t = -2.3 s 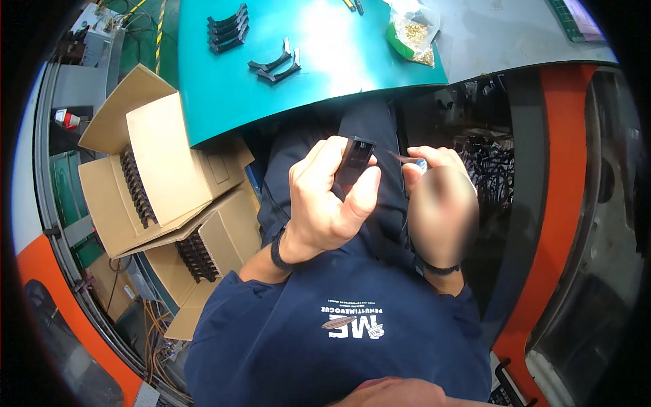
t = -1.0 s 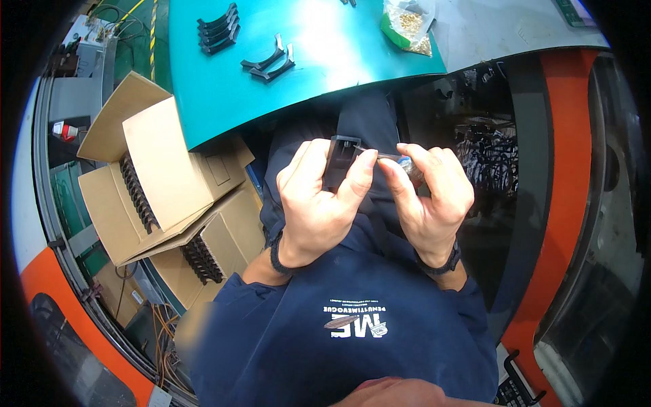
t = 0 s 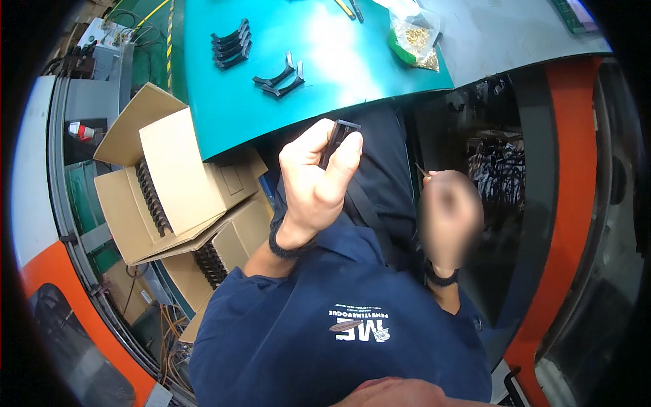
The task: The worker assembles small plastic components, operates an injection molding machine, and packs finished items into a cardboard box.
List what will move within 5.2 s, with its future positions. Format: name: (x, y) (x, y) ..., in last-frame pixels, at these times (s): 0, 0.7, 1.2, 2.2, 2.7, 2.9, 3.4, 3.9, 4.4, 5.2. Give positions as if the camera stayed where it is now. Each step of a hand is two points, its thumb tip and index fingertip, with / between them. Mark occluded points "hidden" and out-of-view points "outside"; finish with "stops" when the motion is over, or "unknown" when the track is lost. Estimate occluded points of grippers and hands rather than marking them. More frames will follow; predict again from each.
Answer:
black curved plastic part: (339, 140) (353, 175) (347, 176) (348, 175) (348, 174) (348, 174) (349, 173) (349, 171) (341, 170) (304, 53)
metal trimming knife: (423, 173) (414, 183) (409, 183) (409, 182) (408, 181) (407, 180) (407, 180) (408, 179) (406, 174) (414, 173)
left hand: (351, 140)/(354, 151) (383, 180)/(364, 175) (378, 177)/(361, 174) (378, 176)/(362, 172) (377, 174)/(362, 172) (377, 174)/(362, 169) (378, 174)/(362, 169) (379, 172)/(363, 167) (374, 166)/(362, 177) (320, 58)/(313, 67)
right hand: (424, 179)/(434, 174) (391, 184)/(416, 170) (388, 183)/(411, 171) (387, 184)/(410, 172) (386, 182)/(409, 172) (386, 182)/(406, 172) (385, 181)/(408, 171) (387, 179)/(409, 171) (396, 178)/(416, 170) (416, 180)/(427, 177)

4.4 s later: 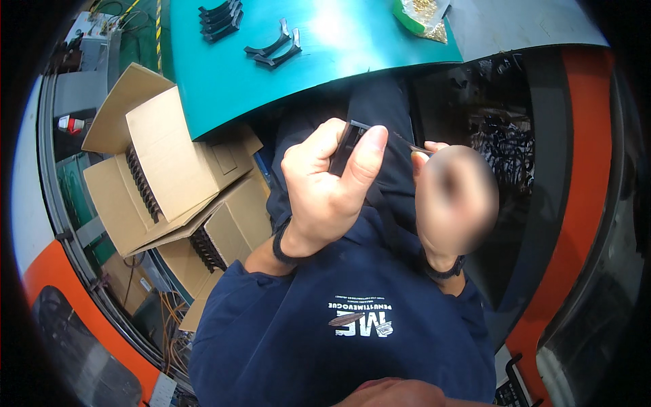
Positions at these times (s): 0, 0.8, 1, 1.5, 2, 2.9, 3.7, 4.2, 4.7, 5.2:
black curved plastic part: (348, 146) (303, 15) outside outside outside stops
black curved plastic part: (280, 59) (280, 59) (280, 59) (280, 59) (291, 52) (383, 159) (366, 162) (388, 151) (387, 148) (382, 151)
metal trimming knife: (419, 151) (424, 150) (426, 152) (423, 157) (421, 160) (444, 151) (440, 155) (429, 173) (417, 176) (415, 179)
left hand: (385, 140)/(370, 153) (319, 21)/(311, 31) outside outside (292, 50)/(277, 50) (374, 171)/(353, 108) (355, 128)/(366, 108) (386, 162)/(386, 117) (385, 139)/(402, 134) (361, 115)/(395, 133)
right hand: (408, 155)/(430, 147) (427, 157)/(438, 154) (429, 160)/(435, 158) (423, 151)/(430, 152) (409, 153)/(418, 153) (401, 147)/(403, 119) (419, 148)/(397, 141) (380, 166)/(390, 140) (380, 164)/(390, 142) (375, 164)/(387, 143)

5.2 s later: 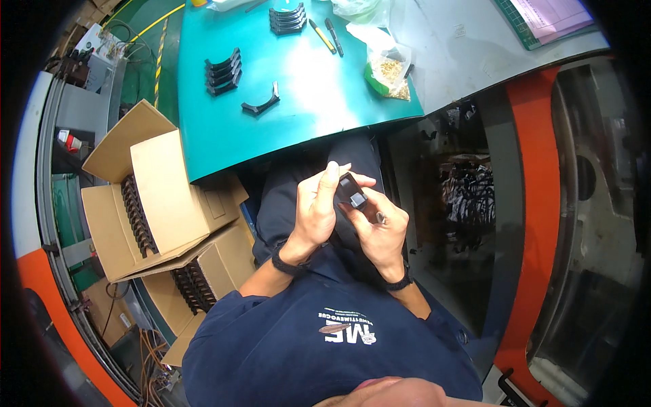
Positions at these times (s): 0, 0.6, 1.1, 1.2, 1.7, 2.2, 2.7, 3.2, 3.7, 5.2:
black curved plastic part: (351, 192) (382, 189) (332, 189) (332, 193) (329, 203) (327, 203) (310, 196) (222, 100) (229, 105) (291, 189)
metal trimming knife: (380, 217) (400, 196) (386, 200) (382, 193) (378, 201) (376, 201) (377, 193) (390, 199) (384, 200) (356, 192)
left hand: (334, 164)/(361, 179) (360, 216)/(373, 183) (337, 193)/(339, 189) (338, 196)/(340, 187) (355, 201)/(337, 191) (354, 201)/(336, 192) (331, 186)/(322, 193) (230, 94)/(224, 107) (236, 99)/(236, 109) (320, 187)/(303, 185)
right hand: (347, 206)/(356, 189) (403, 184)/(377, 178) (395, 188)/(365, 190) (382, 193)/(379, 186) (363, 206)/(383, 188) (361, 205)/(380, 188) (371, 199)/(388, 185) (395, 204)/(400, 200) (388, 205)/(393, 199) (334, 197)/(356, 176)

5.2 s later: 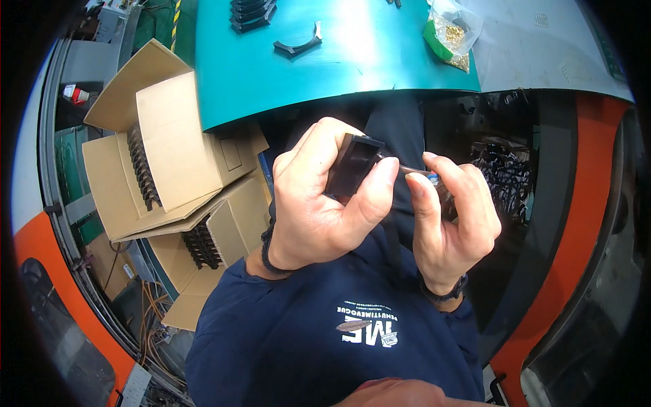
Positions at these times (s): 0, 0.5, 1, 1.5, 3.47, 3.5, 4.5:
black curved plastic part: (353, 166) (355, 164) (348, 145) (259, 30) stops
black curved plastic part: (299, 48) (299, 48) (299, 48) (299, 48) (407, 173) (405, 174) (395, 201)
metal trimming knife: (427, 177) (416, 166) (429, 160) (424, 165) (467, 176) (467, 177) (435, 186)
left hand: (388, 165)/(365, 157) (391, 161)/(368, 154) (382, 146)/(368, 144) (271, 34)/(260, 42) (392, 184)/(371, 117) (391, 183)/(369, 117) (387, 171)/(384, 135)
right hand: (398, 178)/(431, 157) (402, 170)/(434, 154) (422, 167)/(443, 154) (430, 174)/(438, 169) (452, 172)/(433, 141) (453, 174)/(434, 141) (406, 185)/(391, 196)

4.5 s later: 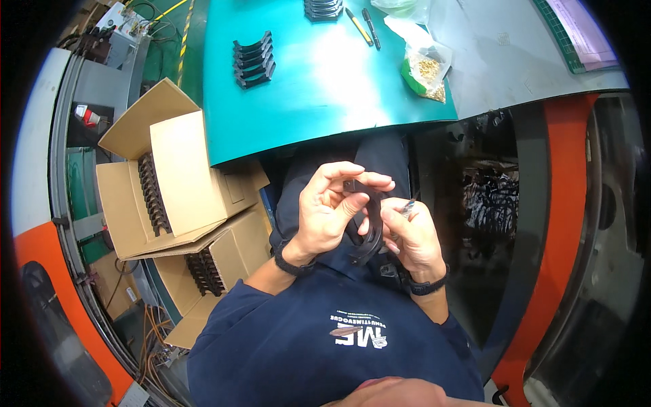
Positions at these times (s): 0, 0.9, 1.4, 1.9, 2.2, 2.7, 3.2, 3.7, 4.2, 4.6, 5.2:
black curved plastic part: (371, 222) (367, 201) (388, 191) (364, 198) (364, 205) (361, 202) (359, 200) (324, 146) (280, 94) (264, 99) (253, 85)
metal trimming knife: (407, 208) (414, 219) (418, 204) (410, 200) (396, 210) (395, 208) (395, 206) (410, 204) (398, 214) (376, 176) (369, 89)
left hand: (362, 197)/(358, 168) (365, 214)/(375, 176) (383, 226)/(385, 201) (369, 206)/(368, 200) (366, 212)/(363, 204) (365, 204)/(361, 207) (366, 203)/(360, 209) (316, 140)/(318, 166) (286, 98)/(276, 98) (263, 109)/(259, 98) (249, 82)/(240, 74)
right hand: (381, 208)/(370, 219) (371, 220)/(377, 197) (398, 193)/(379, 195) (407, 204)/(415, 188) (386, 213)/(405, 197) (386, 211)/(402, 197) (386, 209)/(402, 195) (413, 208)/(419, 199) (403, 218)/(409, 212) (385, 180)/(389, 178) (367, 109)/(379, 90)

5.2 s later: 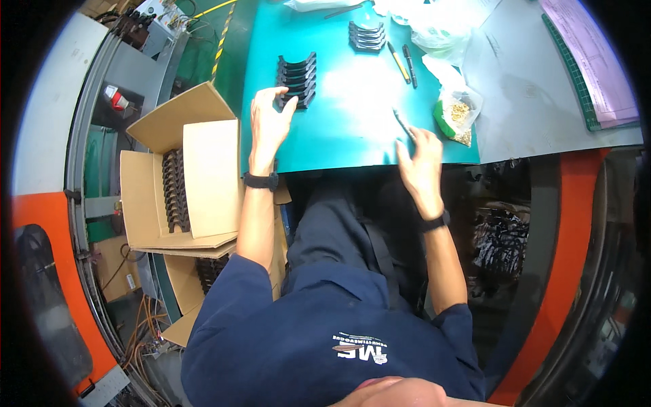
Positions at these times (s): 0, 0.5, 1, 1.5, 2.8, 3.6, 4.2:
metal trimming knife: (405, 125) (418, 136) (418, 136) (418, 136) (418, 136) hidden hidden
left hand: (293, 100)/(285, 90) (349, 101)/(354, 105) (354, 117)/(352, 111) (551, 351)/(553, 341) (572, 210)/(569, 206) (575, 319)/(574, 308) (605, 286)/(602, 280)
right hand: (401, 145)/(414, 127) (524, 359)/(528, 355) outside outside unknown

